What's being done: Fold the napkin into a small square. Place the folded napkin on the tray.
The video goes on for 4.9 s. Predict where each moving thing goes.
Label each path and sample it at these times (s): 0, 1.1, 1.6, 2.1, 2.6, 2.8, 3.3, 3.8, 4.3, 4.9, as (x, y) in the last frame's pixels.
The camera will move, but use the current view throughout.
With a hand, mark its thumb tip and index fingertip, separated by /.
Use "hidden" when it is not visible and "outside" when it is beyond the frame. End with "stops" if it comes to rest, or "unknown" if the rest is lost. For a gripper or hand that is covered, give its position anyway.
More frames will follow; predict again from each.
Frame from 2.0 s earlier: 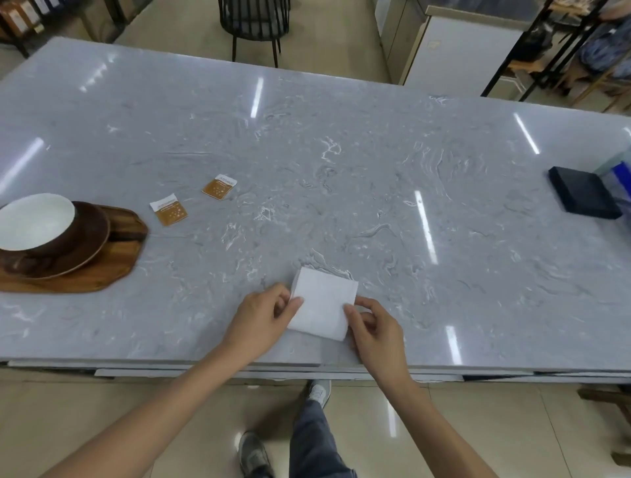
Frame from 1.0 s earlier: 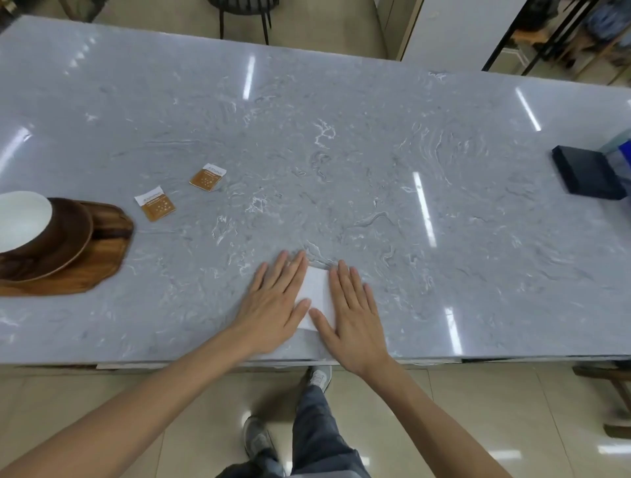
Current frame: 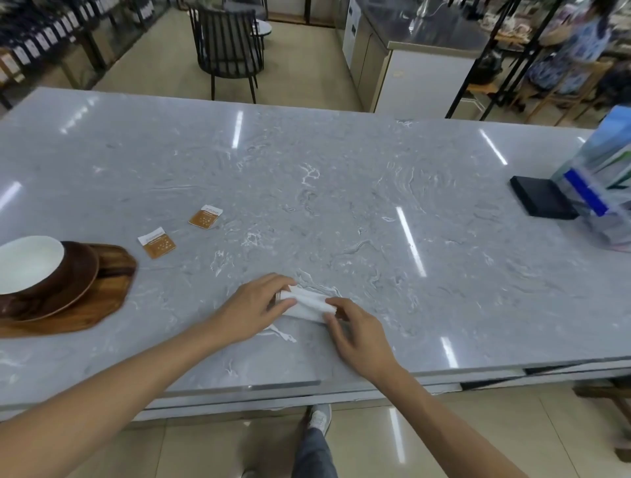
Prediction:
white paper napkin: (307, 304) (311, 297) (307, 307) (287, 324) (150, 358) (70, 393) outside outside outside outside
left hand: (292, 299)/(295, 284) (300, 285)/(294, 263) (297, 299)/(276, 288) (277, 312)/(269, 308) (133, 349)/(125, 328) (33, 383)/(46, 357) outside outside outside outside
right hand: (328, 315)/(329, 303) (330, 291)/(326, 286) (314, 311)/(323, 305) (295, 330)/(300, 328) (160, 377)/(157, 367) (71, 424)/(70, 408) outside outside outside outside

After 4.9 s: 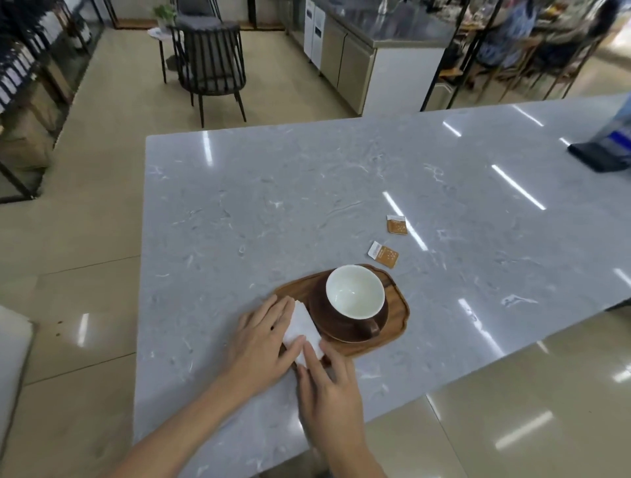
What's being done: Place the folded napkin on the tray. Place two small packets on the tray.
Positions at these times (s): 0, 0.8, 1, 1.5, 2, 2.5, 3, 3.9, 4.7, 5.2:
small orange and white packet: (383, 254) (383, 254) (383, 254) (378, 251) (379, 227) (377, 211) (377, 207) (414, 258) (416, 273) (397, 295)
small orange and white packet: (396, 225) (396, 225) (396, 225) (396, 225) (396, 225) (395, 223) (397, 216) (413, 256) (412, 273) (393, 294)
left hand: (300, 339)/(288, 308) (296, 280)/(299, 259) (311, 251)/(316, 241) (359, 250)/(356, 243) (372, 232)/(372, 226) (373, 215)/(374, 209) (375, 211)/(372, 208) (412, 265)/(405, 253) (417, 283)/(411, 273) (403, 313)/(400, 306)
right hand: (300, 374)/(306, 347) (354, 309)/(347, 301) (396, 258)/(390, 256) (382, 255)/(384, 247) (387, 229)/(387, 228) (394, 226)/(409, 222) (405, 216)/(406, 223) (425, 250)/(417, 247) (417, 259)/(412, 263) (395, 280)/(394, 282)

